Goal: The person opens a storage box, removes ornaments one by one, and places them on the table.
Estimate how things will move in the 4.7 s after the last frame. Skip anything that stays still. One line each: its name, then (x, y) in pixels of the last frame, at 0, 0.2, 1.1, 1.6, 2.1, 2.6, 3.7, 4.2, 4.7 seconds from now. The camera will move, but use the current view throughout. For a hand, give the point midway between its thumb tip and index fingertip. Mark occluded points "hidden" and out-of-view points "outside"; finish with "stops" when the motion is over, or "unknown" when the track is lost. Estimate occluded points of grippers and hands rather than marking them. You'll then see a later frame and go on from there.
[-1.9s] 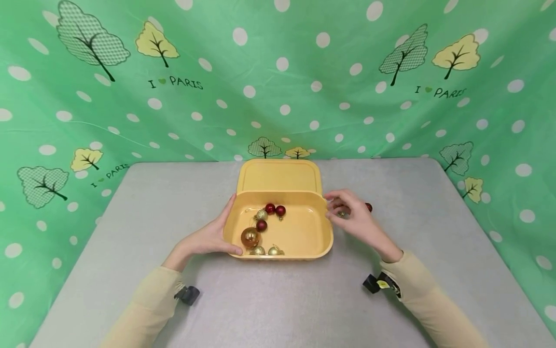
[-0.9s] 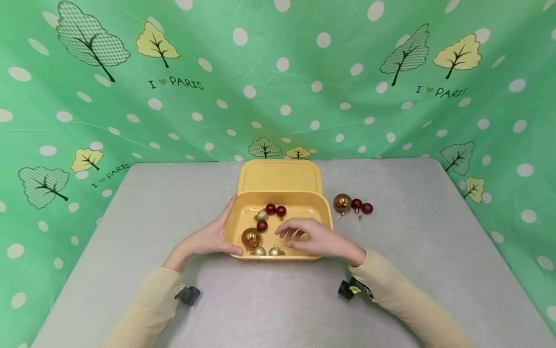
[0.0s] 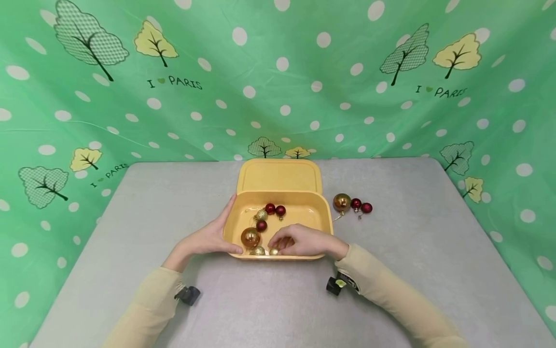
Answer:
small shiny pale gold ball ornament: (274, 251) (273, 252) (276, 236) (288, 227) (301, 218) (324, 208) (378, 208) (378, 205) (374, 201)
right hand: (271, 254) (271, 255) (272, 237) (284, 230) (297, 219) (321, 210) (376, 207) (376, 204) (372, 201)

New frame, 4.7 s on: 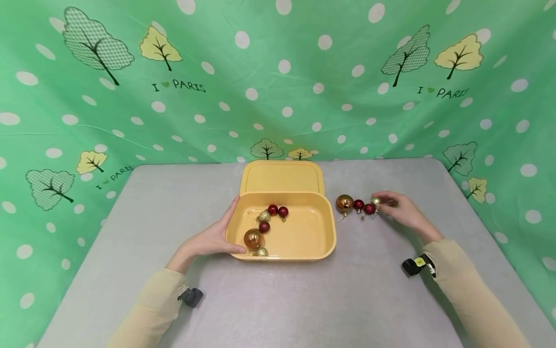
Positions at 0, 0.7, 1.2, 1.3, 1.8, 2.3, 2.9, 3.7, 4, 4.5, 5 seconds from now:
right hand: (375, 202) (374, 202) (375, 200) (375, 200) (382, 192) (360, 194) (327, 204) (292, 214) (286, 213) (275, 216) (265, 227)

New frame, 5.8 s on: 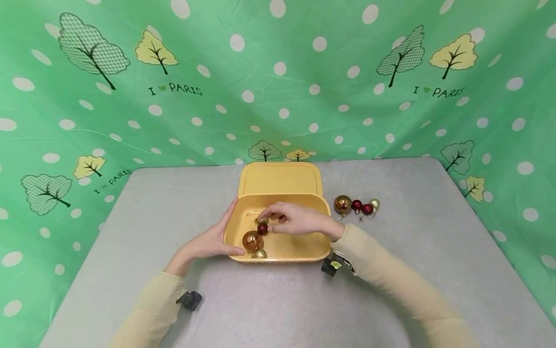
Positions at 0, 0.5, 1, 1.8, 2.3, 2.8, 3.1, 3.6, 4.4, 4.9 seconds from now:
small glittery gold ball ornament: (262, 220) (262, 220) (262, 219) (258, 225) (258, 216) (266, 207) (272, 206) (299, 199) (353, 194) (379, 199)
right hand: (261, 226) (258, 219) (256, 221) (253, 226) (250, 216) (260, 207) (266, 206) (294, 200) (350, 193) (379, 197)

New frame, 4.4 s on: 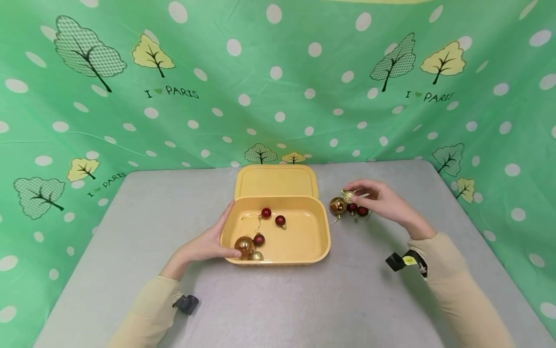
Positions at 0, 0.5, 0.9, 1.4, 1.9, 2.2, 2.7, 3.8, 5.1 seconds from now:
small glittery gold ball ornament: (347, 195) (374, 200) (392, 202) (384, 193) (380, 208) (378, 212) (376, 214) hidden (376, 215)
right hand: (345, 194) (374, 199) (391, 201) (385, 191) (380, 206) (378, 210) (376, 211) (360, 202) (283, 223)

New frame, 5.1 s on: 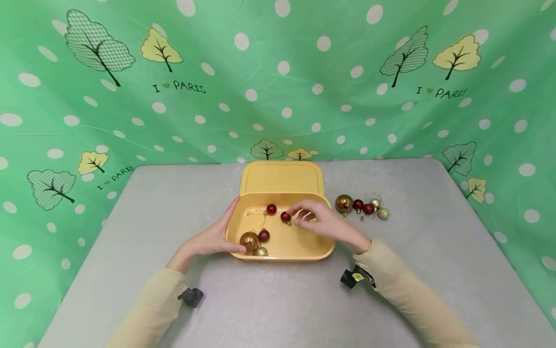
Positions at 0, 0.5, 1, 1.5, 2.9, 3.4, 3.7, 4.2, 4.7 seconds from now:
large shiny amber gold ball ornament: (248, 242) (248, 242) (248, 242) (250, 242) (260, 228) (287, 215) (304, 214) (331, 213) (347, 219)
right hand: (289, 219) (267, 233) (253, 238) (249, 240) (259, 229) (287, 216) (304, 214) (332, 213) (350, 220)

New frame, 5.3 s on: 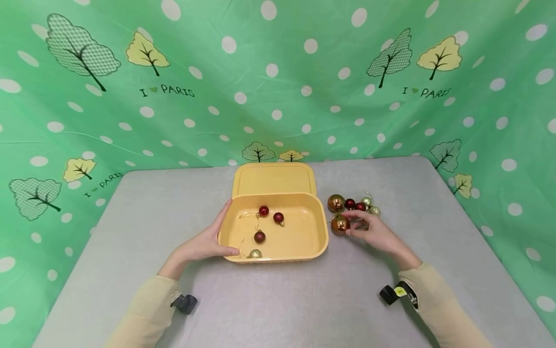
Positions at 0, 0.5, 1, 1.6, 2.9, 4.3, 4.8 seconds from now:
right hand: (342, 225) (343, 222) (346, 222) (342, 221) (331, 214) (268, 218) (261, 210)

